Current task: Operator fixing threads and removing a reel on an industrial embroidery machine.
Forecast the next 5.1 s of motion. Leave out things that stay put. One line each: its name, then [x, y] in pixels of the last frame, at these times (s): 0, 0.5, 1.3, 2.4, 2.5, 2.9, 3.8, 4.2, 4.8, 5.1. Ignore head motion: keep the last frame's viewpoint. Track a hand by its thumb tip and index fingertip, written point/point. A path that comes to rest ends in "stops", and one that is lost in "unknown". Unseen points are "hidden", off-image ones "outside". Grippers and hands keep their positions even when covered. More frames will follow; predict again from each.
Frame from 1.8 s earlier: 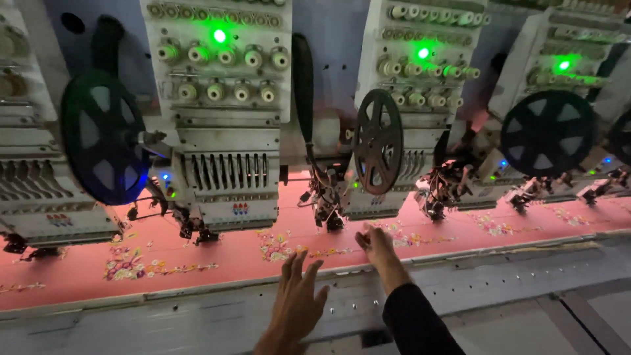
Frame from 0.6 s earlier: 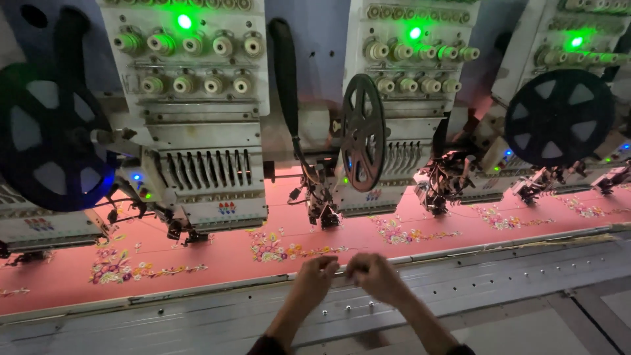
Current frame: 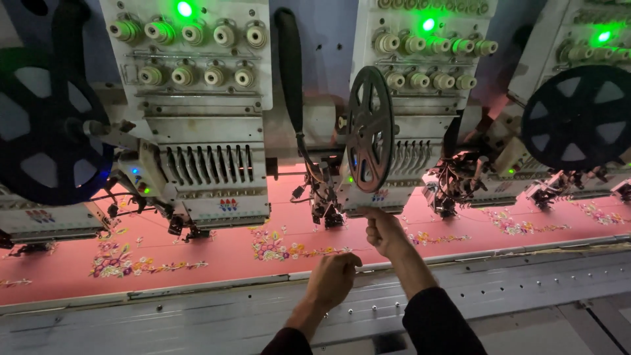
thin embroidery thread: [359, 242] [357, 246] [355, 244] [361, 247] [362, 253] [374, 256] [356, 259] [373, 242] [355, 245] [350, 248]
left hand: [350, 264]/[362, 264] [338, 265]/[348, 263] [339, 266]/[350, 264] [348, 249]/[355, 248] [353, 244]/[358, 249] [359, 261]/[374, 257] [356, 249]/[363, 245] [358, 260]/[374, 261] [348, 249]/[360, 248] [343, 244]/[354, 247]
right hand: [362, 211]/[367, 210] [371, 228]/[374, 222] [361, 227]/[360, 222] [373, 237]/[371, 241] [370, 244]/[368, 248] [376, 245]/[369, 246] [364, 270]/[359, 277] [370, 215]/[362, 214] [361, 228]/[364, 230] [358, 252]/[352, 251]

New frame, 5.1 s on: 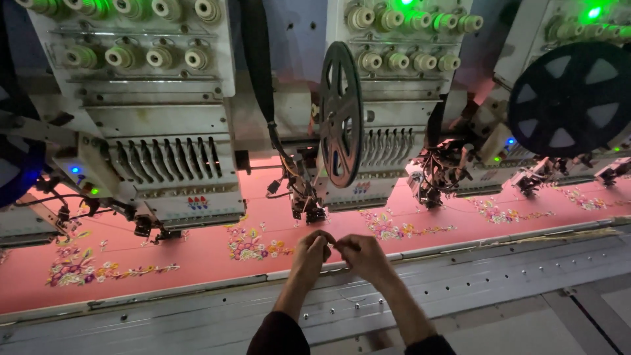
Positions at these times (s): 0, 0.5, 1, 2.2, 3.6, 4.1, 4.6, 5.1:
thin embroidery thread: [332, 245] [343, 245] [344, 244] [360, 243] [350, 236] [350, 243] [347, 248] hidden
left hand: [325, 240]/[336, 243] [330, 238]/[333, 244] [319, 240]/[315, 251] [341, 255]/[349, 254] [340, 251]/[351, 252] [337, 256]/[349, 259] [339, 260]/[351, 261] [344, 353]/outside
right hand: [340, 249]/[334, 248] [363, 234]/[362, 223] [360, 223]/[354, 218] [369, 215]/[372, 214] [346, 207]/[357, 214] [346, 206]/[348, 207] [347, 218]/[343, 214] [390, 282]/[399, 253]

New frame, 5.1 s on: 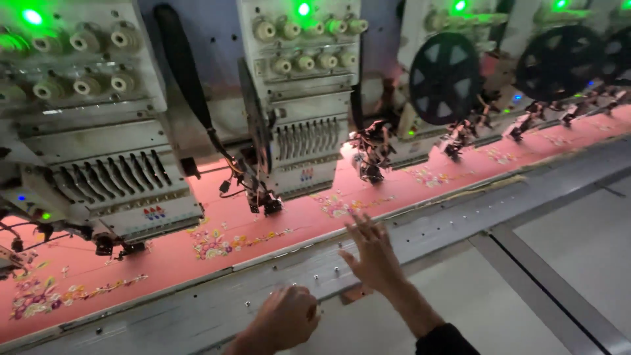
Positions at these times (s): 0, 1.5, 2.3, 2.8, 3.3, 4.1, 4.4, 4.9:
left hand: [311, 316]/[306, 320] outside outside unknown
right hand: [343, 251]/[346, 224] outside outside unknown

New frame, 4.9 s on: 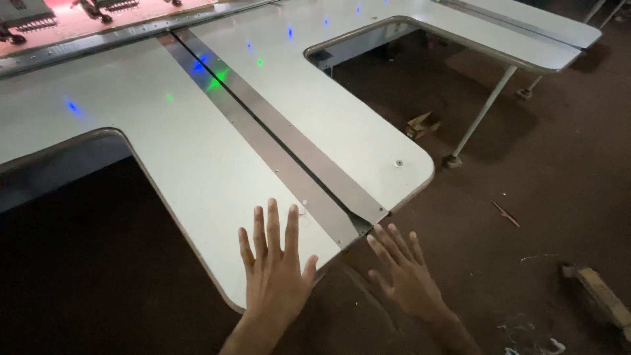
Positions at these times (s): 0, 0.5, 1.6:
left hand: [314, 259]/[293, 208] [340, 268]/[325, 218] [147, 228]/[127, 197]
right hand: [370, 272]/[369, 237] [367, 279]/[371, 246] [215, 196]/[214, 137]

